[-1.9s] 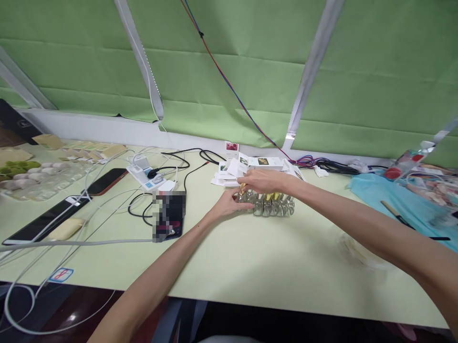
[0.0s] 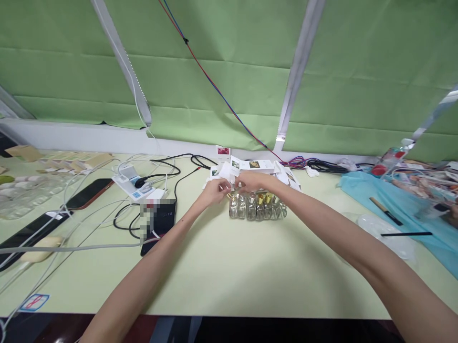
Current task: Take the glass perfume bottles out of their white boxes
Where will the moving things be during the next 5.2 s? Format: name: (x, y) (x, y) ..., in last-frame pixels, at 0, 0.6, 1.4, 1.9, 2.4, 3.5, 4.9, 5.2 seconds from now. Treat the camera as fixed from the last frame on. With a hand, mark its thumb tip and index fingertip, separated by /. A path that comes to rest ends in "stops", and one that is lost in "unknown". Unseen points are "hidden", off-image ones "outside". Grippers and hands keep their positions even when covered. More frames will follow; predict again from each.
left hand: (233, 189)/(231, 191) (239, 197)/(240, 190) (247, 208)/(244, 196) (249, 212)/(246, 191) (258, 211)/(253, 202) (259, 210)/(252, 201) (266, 211)/(259, 202) (265, 211)/(257, 200)
right hand: (240, 193)/(237, 190) (239, 198)/(244, 195) (245, 193)/(244, 195) (244, 189)/(249, 185) (252, 202)/(255, 199) (251, 190)/(251, 189) (260, 201)/(264, 201) (262, 191)/(260, 193)

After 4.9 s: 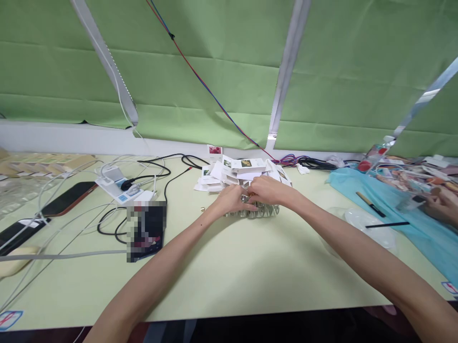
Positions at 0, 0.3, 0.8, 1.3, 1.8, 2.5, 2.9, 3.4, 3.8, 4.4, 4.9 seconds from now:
left hand: (258, 210)/(251, 201) (258, 210)/(250, 199) (257, 210)/(250, 202) (256, 209)/(252, 197) (264, 209)/(256, 202) (265, 208)/(259, 197) (273, 205)/(261, 200) (272, 206)/(265, 195) (279, 204)/(268, 200) (278, 206)/(270, 197) (278, 194)/(275, 190)
right hand: (252, 200)/(256, 200) (254, 190)/(252, 192) (253, 196)/(253, 198) (252, 189)/(248, 190) (263, 198)/(262, 199) (265, 193)/(265, 192) (270, 193)/(266, 195) (269, 189)/(269, 192) (273, 196)/(276, 199) (274, 188)/(268, 188) (282, 185)/(276, 184)

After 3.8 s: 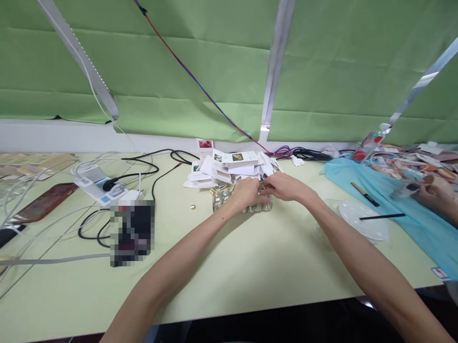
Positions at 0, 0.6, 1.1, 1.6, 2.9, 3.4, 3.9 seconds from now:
left hand: (271, 200)/(260, 196) (270, 202)/(262, 192) (270, 190)/(267, 185) (211, 173)/(212, 176) (207, 197)/(212, 196) (200, 192)/(205, 191) (190, 199)/(182, 187)
right hand: (265, 192)/(268, 195) (266, 184)/(260, 184) (274, 180)/(269, 179) (268, 185)/(266, 191) (279, 185)/(272, 192) (281, 187)/(272, 192) (295, 193)/(297, 184)

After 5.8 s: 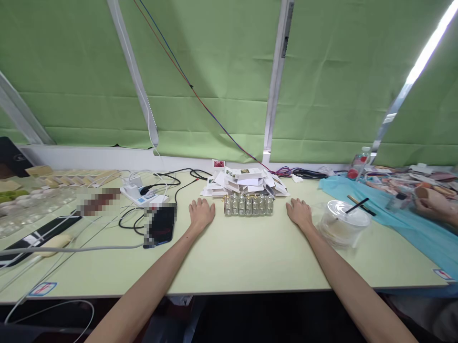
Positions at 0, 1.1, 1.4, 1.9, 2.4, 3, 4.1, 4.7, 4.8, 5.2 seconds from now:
bunch of small glass perfume bottles: (248, 206) (248, 206) (249, 205) (246, 204) (245, 203) (238, 206) stops
left hand: (213, 204)/(206, 204) (220, 208)/(222, 209) (225, 201)/(222, 212) (232, 209)/(222, 212) (232, 208)/(222, 211) (217, 204)/(213, 211) (216, 209)/(213, 213) stops
right hand: (288, 203)/(290, 203) (278, 194)/(274, 199) (275, 195)/(271, 202) (258, 209)/(267, 201) (258, 206)/(265, 202) (273, 194)/(271, 198) (255, 179)/(256, 169) (255, 174)/(254, 169) (256, 170)/(254, 167) (251, 172)/(251, 168)

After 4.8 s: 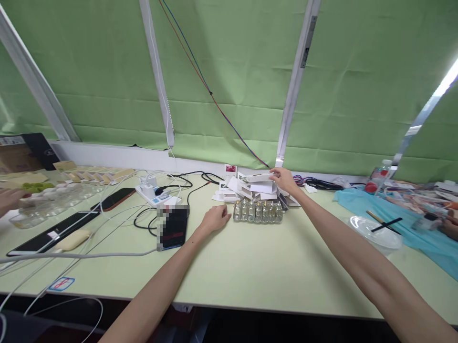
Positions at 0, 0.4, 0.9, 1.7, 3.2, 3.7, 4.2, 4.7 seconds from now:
white perfume box with yellow flower picture: (259, 177) (256, 175) (249, 205) (252, 203) (240, 193) (253, 207) (257, 207) (259, 205)
left hand: (229, 215)/(226, 218) (229, 214)/(226, 216) (228, 210)/(228, 212) (224, 198)/(232, 207) (236, 198)/(230, 202) (244, 207)/(238, 207) (247, 208)/(246, 210) (252, 213)/(247, 192)
right hand: (271, 177)/(269, 173) (269, 179)/(269, 175) (268, 217)/(268, 214) (275, 214)/(280, 212) (274, 215)/(274, 210) (270, 210)/(258, 210) (272, 210)/(259, 214) (273, 207)/(261, 211)

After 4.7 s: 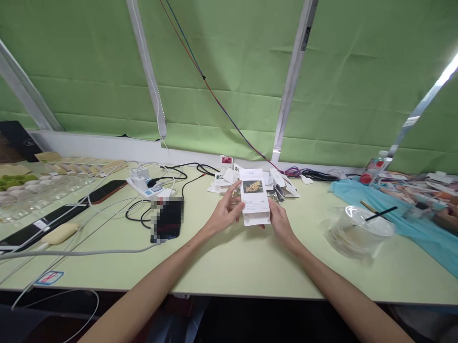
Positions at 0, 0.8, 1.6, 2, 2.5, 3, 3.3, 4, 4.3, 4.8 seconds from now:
left hand: (246, 204)/(242, 183) (245, 204)/(244, 184) (249, 207)/(248, 187) (250, 209)/(249, 189) (250, 208)/(249, 189) (249, 209)/(249, 189) (250, 210)/(249, 190) (251, 211)/(249, 189) (250, 216)/(250, 189) (252, 220)/(250, 188)
right hand: (268, 198)/(256, 203) (269, 200)/(266, 188) (264, 206)/(261, 193) stops

